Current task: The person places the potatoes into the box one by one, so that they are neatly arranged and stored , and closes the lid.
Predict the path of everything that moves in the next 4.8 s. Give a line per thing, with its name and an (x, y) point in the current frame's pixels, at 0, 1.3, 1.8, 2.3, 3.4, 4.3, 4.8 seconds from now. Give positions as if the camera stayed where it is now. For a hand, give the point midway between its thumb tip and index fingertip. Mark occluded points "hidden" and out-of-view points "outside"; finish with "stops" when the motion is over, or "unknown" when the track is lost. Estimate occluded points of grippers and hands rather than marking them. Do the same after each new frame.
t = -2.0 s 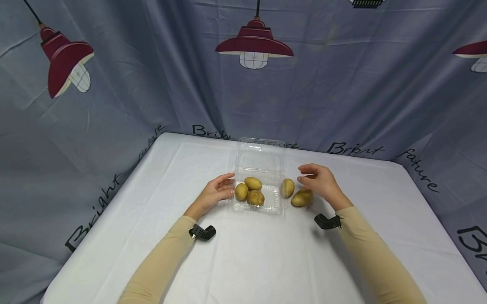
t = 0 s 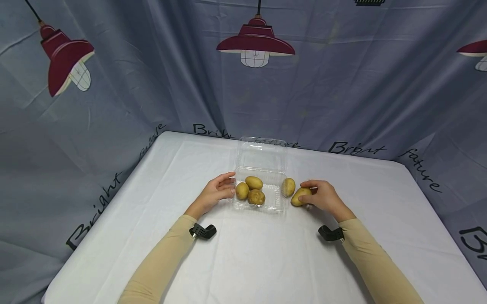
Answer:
long potato: (301, 197) (302, 198) (302, 199) (301, 199) (296, 185) (273, 184) (271, 187)
right hand: (305, 192) (307, 195) (308, 196) (309, 196) (304, 181) (280, 180) (277, 181)

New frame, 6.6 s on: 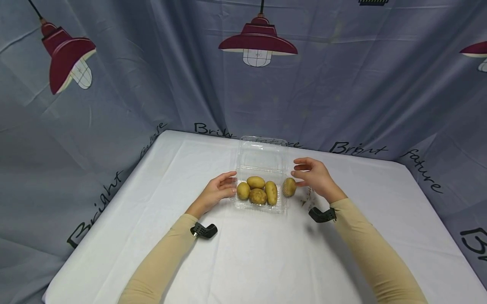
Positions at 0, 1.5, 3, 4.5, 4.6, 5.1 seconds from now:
right hand: (298, 167) (300, 170) (293, 180) (295, 186) (297, 186) (301, 186)

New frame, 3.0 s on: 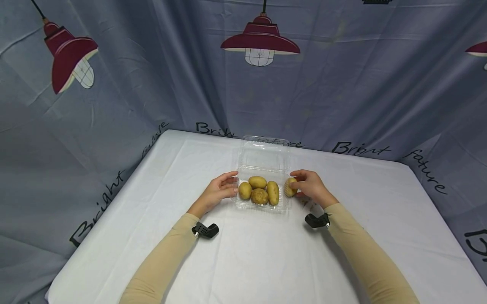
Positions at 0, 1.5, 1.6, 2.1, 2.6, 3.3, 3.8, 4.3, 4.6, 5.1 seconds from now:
oval potato: (291, 187) (293, 191) (293, 192) (297, 192) (298, 189) (295, 180) (290, 180) (284, 181) (280, 182) (279, 185)
right hand: (295, 180) (297, 186) (299, 186) (303, 186) (304, 183) (301, 175) (294, 174) (288, 176) (284, 177) (283, 180)

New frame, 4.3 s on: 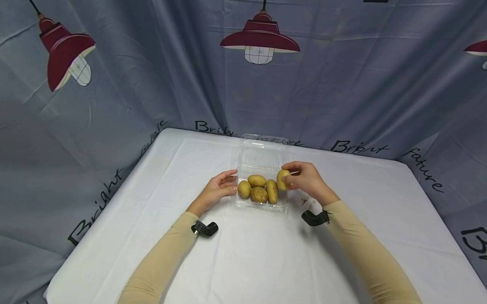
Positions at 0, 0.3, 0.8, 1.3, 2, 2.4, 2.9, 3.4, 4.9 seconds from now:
oval potato: (283, 180) (279, 181) (279, 184) (278, 186) (280, 189) (280, 194) (279, 197) stops
right hand: (287, 174) (284, 176) (282, 179) (285, 180) (285, 181) (283, 187) stops

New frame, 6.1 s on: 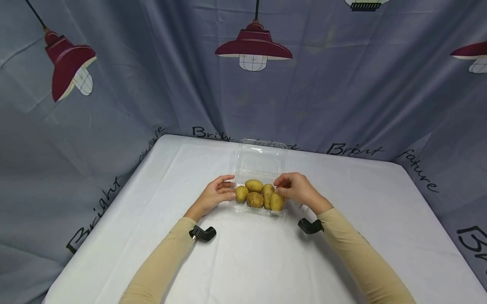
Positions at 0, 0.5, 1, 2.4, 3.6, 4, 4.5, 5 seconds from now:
clear plastic box's hinged lid: (261, 160) (261, 160) (261, 160) (262, 157) (265, 162) (264, 166) (263, 177) (262, 184)
left hand: (239, 186) (235, 177) (234, 152) (241, 146) (237, 148) (237, 155) (238, 169) (237, 180)
right hand: (281, 190) (284, 180) (294, 162) (294, 160) (297, 162) (298, 168) (295, 179) (293, 190)

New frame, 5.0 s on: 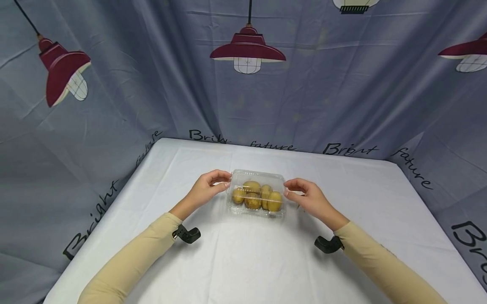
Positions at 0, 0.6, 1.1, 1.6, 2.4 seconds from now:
left hand: (234, 181) (232, 191) (232, 195) stops
right hand: (289, 190) (289, 198) (288, 199) stops

